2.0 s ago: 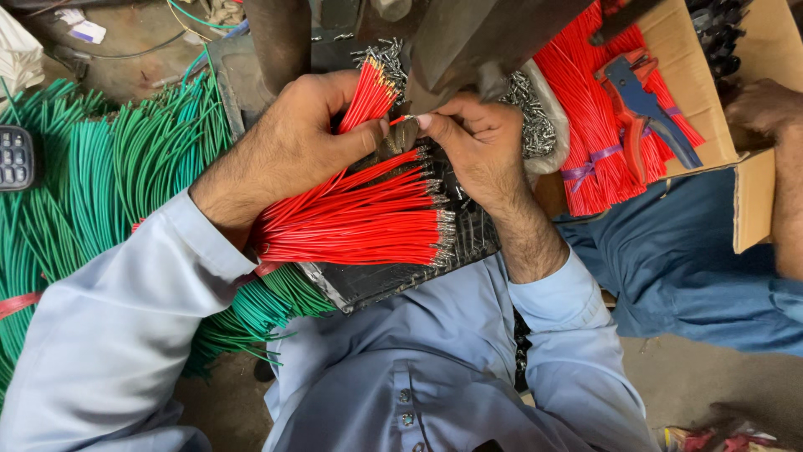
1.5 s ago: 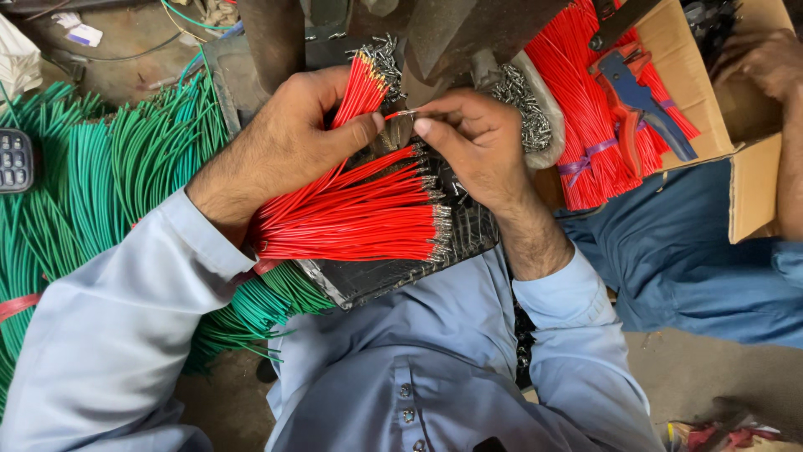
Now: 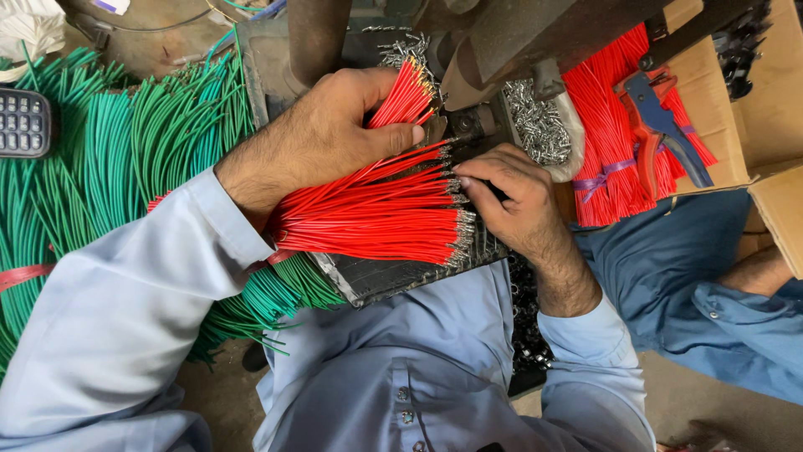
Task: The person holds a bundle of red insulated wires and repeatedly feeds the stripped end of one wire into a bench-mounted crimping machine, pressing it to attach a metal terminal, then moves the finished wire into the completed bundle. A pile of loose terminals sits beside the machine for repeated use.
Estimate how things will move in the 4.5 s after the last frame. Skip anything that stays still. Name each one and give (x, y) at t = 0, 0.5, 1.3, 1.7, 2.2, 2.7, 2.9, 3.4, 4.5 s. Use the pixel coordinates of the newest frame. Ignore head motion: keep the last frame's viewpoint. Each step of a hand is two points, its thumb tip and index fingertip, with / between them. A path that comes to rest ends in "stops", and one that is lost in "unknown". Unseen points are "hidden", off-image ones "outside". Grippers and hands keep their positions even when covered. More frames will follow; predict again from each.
bundle of red wires: (404, 99) (404, 101) (406, 104) (403, 101) (391, 91) (388, 93) (385, 92) (394, 101) (386, 95)
left hand: (421, 134)/(423, 116) (419, 134)/(421, 117) (419, 136)/(419, 116) (418, 135)/(418, 115) (410, 127)/(414, 110) (402, 124)/(410, 106) (400, 123)/(405, 110) (412, 134)/(409, 124) (405, 121)/(404, 110)
right hand: (466, 180)/(462, 166) (485, 175)/(485, 161) (482, 172)/(476, 163) (486, 167)/(482, 158) (463, 122)/(461, 107) (440, 118)/(440, 117) (441, 116)/(441, 117) (482, 175)/(480, 161) (442, 116)/(439, 115)

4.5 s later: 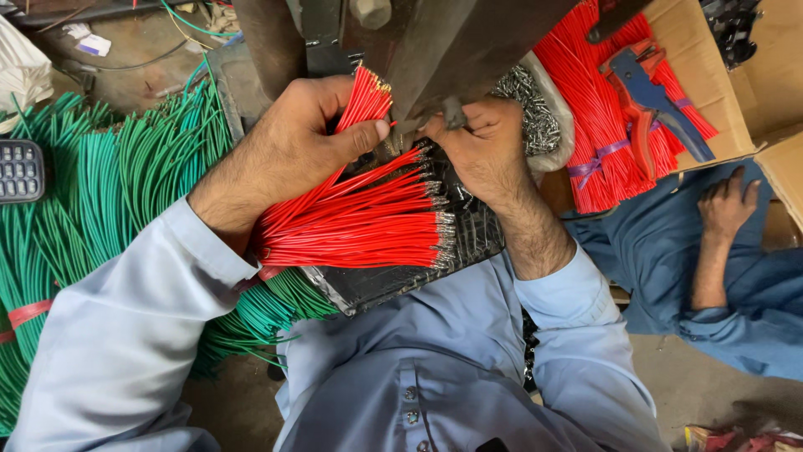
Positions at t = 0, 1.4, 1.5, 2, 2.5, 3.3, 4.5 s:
left hand: (384, 130)/(383, 119) (385, 135)/(390, 118) (383, 133)/(388, 116) (382, 129)/(387, 113) (378, 130)/(379, 122) (388, 147)/(392, 139) (379, 134)/(384, 117)
right hand: (425, 119)/(422, 119) (435, 124)/(433, 112) (431, 119)/(429, 115) (425, 118)/(422, 116) (421, 120)/(419, 116) (455, 210)/(450, 197) (426, 115)/(421, 109)

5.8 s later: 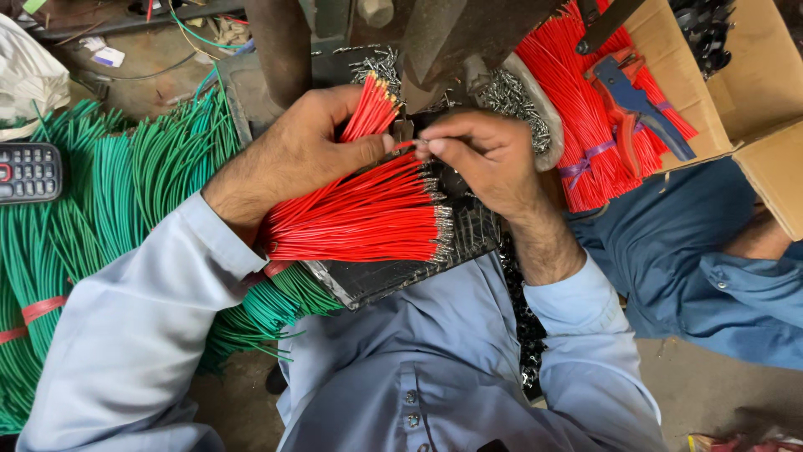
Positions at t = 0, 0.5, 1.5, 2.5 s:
right hand: (439, 143)/(433, 135) (461, 168)/(459, 149) (418, 129)/(415, 125) (464, 167)/(456, 158)

